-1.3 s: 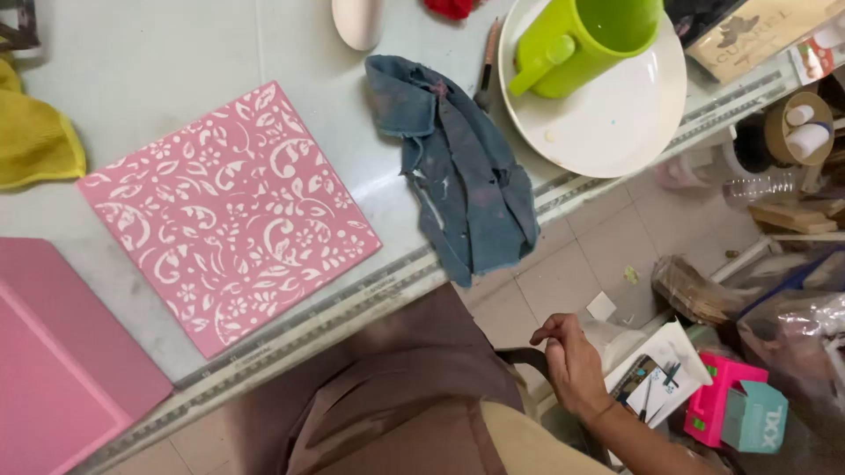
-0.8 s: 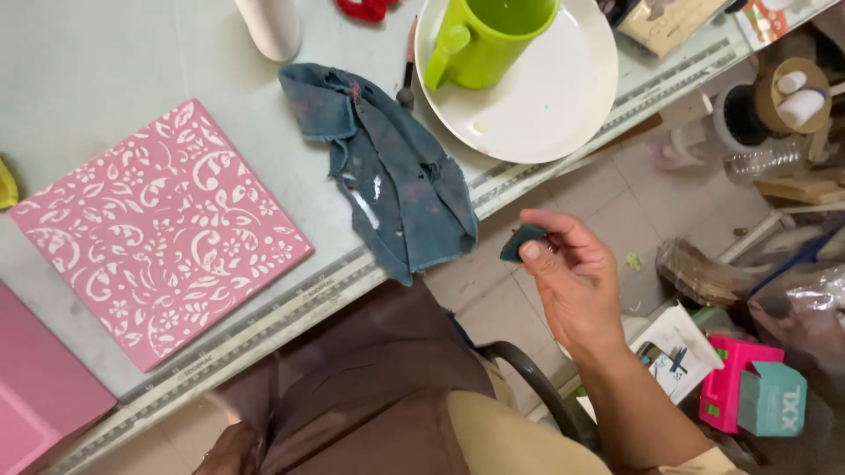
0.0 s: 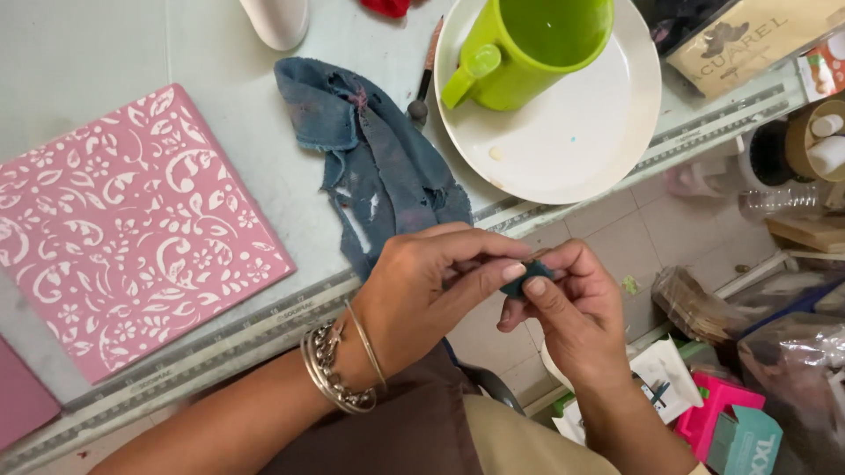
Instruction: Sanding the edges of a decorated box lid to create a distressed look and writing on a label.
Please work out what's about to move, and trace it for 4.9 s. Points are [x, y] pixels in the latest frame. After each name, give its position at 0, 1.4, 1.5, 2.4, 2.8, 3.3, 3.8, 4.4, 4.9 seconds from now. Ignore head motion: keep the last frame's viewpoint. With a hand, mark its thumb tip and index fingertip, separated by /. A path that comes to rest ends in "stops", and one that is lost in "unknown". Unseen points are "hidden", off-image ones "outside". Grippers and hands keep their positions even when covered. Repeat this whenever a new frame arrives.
small dark piece of sandpaper: [526, 278] [548, 331] [522, 335] [493, 274] [505, 139] [506, 127] [502, 119] [511, 137] [522, 141]
left hand: [514, 268]/[527, 252] [478, 404]/[447, 387] [479, 412]/[439, 391] [478, 316]/[482, 269] [471, 250]/[470, 182] [474, 247]/[475, 167] [472, 244]/[475, 168] [472, 244]/[475, 167] [480, 255]/[483, 181]
right hand: [533, 282]/[544, 275] [554, 341]/[556, 324] [520, 348]/[532, 343] [501, 289]/[499, 283] [519, 154]/[508, 150] [518, 142]/[509, 137] [513, 134]/[504, 130] [527, 149]/[516, 148] [535, 149]/[524, 149]

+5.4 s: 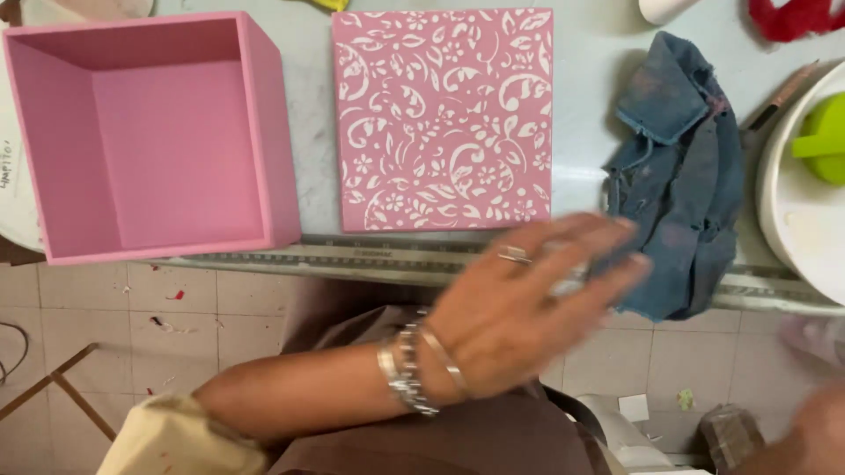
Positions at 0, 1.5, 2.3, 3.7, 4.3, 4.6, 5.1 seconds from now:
pink box lid with white floral pattern: [444, 120] [506, 123] [484, 165] [483, 214] [484, 210] [487, 210] [491, 207]
small dark piece of sandpaper: hidden [529, 267] [648, 219] [421, 357] [402, 351] [435, 350] [436, 343]
left hand: [604, 308]/[643, 257] [409, 207]/[443, 177] [400, 241]/[426, 201] [366, 284]/[401, 279] [364, 285]/[397, 291] [360, 284]/[396, 278] [365, 284]/[418, 264]
right hand: [826, 298]/[831, 283] [504, 276]/[517, 277] [626, 240]/[639, 235] [408, 379]/[417, 377] [399, 369]/[398, 371] [417, 371]/[430, 369] [420, 365]/[431, 362]

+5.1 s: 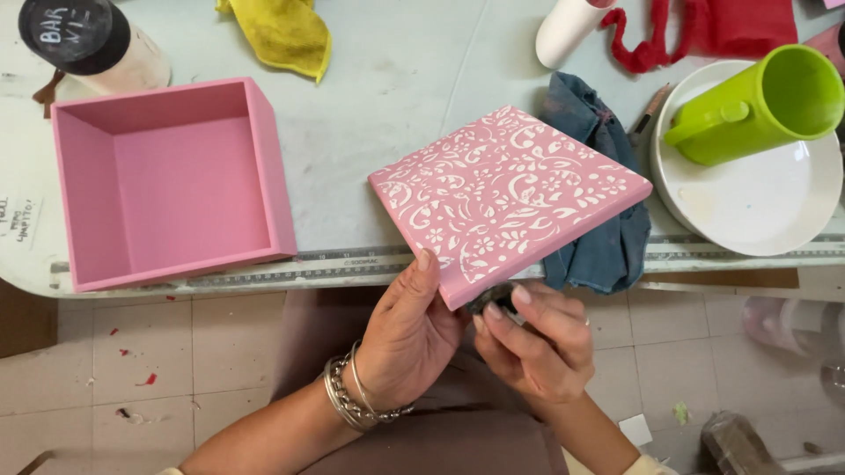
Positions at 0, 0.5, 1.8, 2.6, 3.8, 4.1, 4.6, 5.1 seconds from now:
pink box lid with white floral pattern: [506, 201] [515, 203] [523, 206] [522, 207] [469, 165] [462, 155] [474, 178] [462, 179]
small dark piece of sandpaper: [494, 298] [580, 250] [571, 253] [641, 217] [720, 189] [728, 194] [627, 242] [485, 289]
left hand: [426, 254]/[466, 235] [425, 251]/[470, 223] [426, 246]/[465, 213] [430, 248]/[465, 218] [415, 266]/[393, 188] [423, 238]/[411, 182] [452, 234]/[449, 208] [453, 242]/[447, 228]
right hand: [481, 323]/[493, 314] [563, 263]/[577, 264] [578, 274]/[570, 264] [629, 233]/[638, 228] [726, 199]/[720, 190] [746, 202]/[728, 197] [619, 264]/[628, 258] [478, 317]/[486, 306]

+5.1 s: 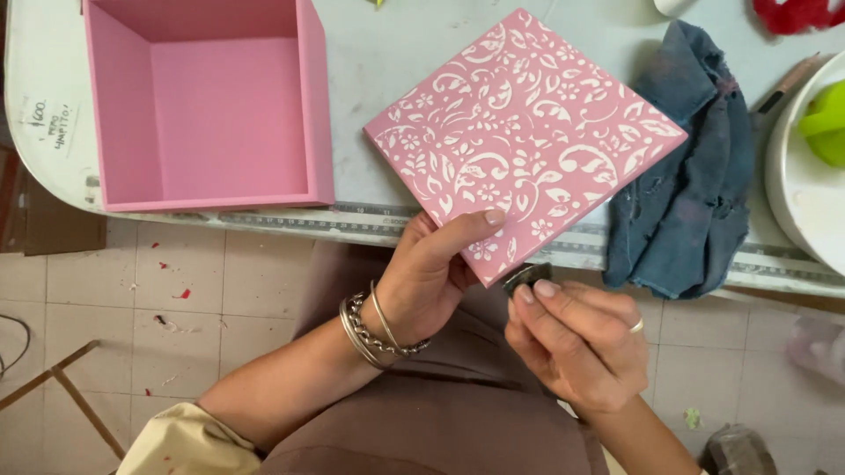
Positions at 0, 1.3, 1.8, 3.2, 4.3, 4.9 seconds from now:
pink box lid with white floral pattern: [523, 144] [517, 143] [535, 152] [507, 108] [476, 115] [498, 120]
small dark piece of sandpaper: [527, 278] [515, 270] [509, 290] [615, 154] [683, 111] [570, 194]
left hand: [499, 218]/[494, 200] [494, 214]/[490, 195] [505, 217]/[504, 180] [452, 174]/[449, 114] [435, 187]/[432, 128] [462, 193]/[462, 134]
right hand: [513, 308]/[524, 297] [500, 296]/[513, 287] [494, 312]/[511, 312] [594, 174]/[604, 181] [666, 134]/[673, 127] [547, 233]/[560, 217]

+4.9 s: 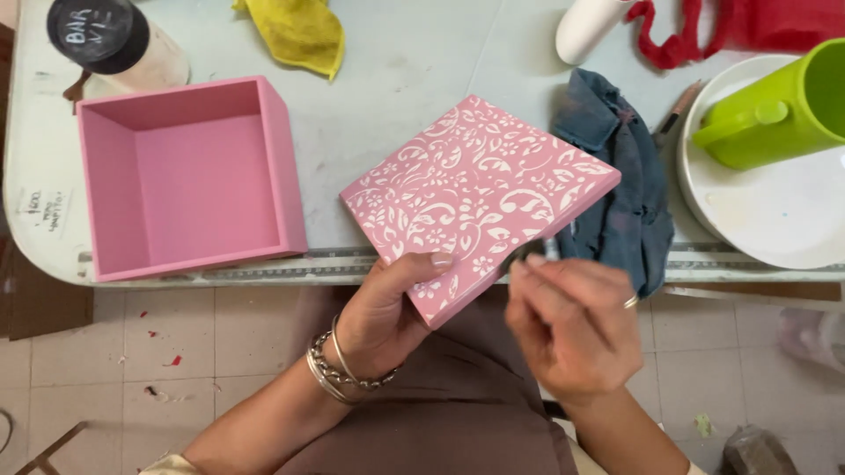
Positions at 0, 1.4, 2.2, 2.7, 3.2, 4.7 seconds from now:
pink box lid with white floral pattern: [478, 206] [442, 192] [455, 216] [464, 228] [452, 220] hidden
small dark piece of sandpaper: [526, 253] [832, 254] [570, 278] [522, 311] [454, 322] [669, 260]
left hand: [449, 260]/[455, 218] [436, 269]/[441, 267] [419, 263]/[435, 232] [430, 270]/[453, 246] [434, 277]/[450, 243] unknown
right hand: [510, 285]/[520, 273] outside/[839, 258] [573, 306]/[590, 283] [509, 336]/[526, 323] [441, 351]/[450, 333] [684, 256]/[679, 247]

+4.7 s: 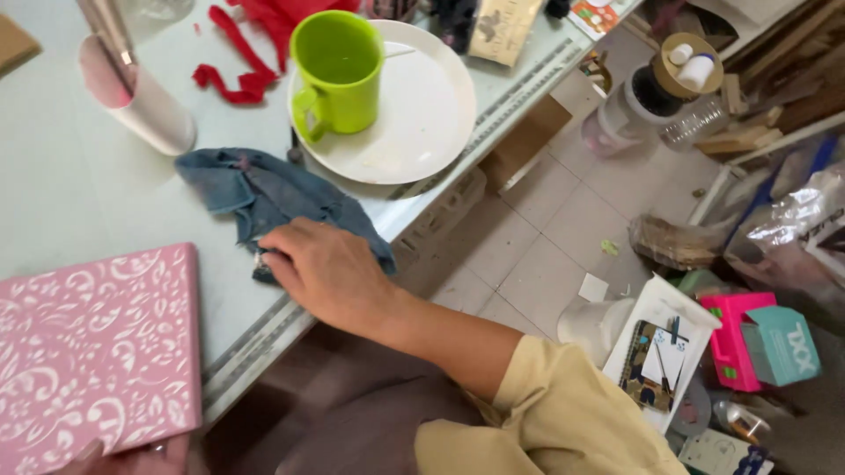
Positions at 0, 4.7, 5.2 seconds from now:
small dark piece of sandpaper: [265, 265] [260, 246] [260, 246]
right hand: [267, 257]/[265, 249] outside outside

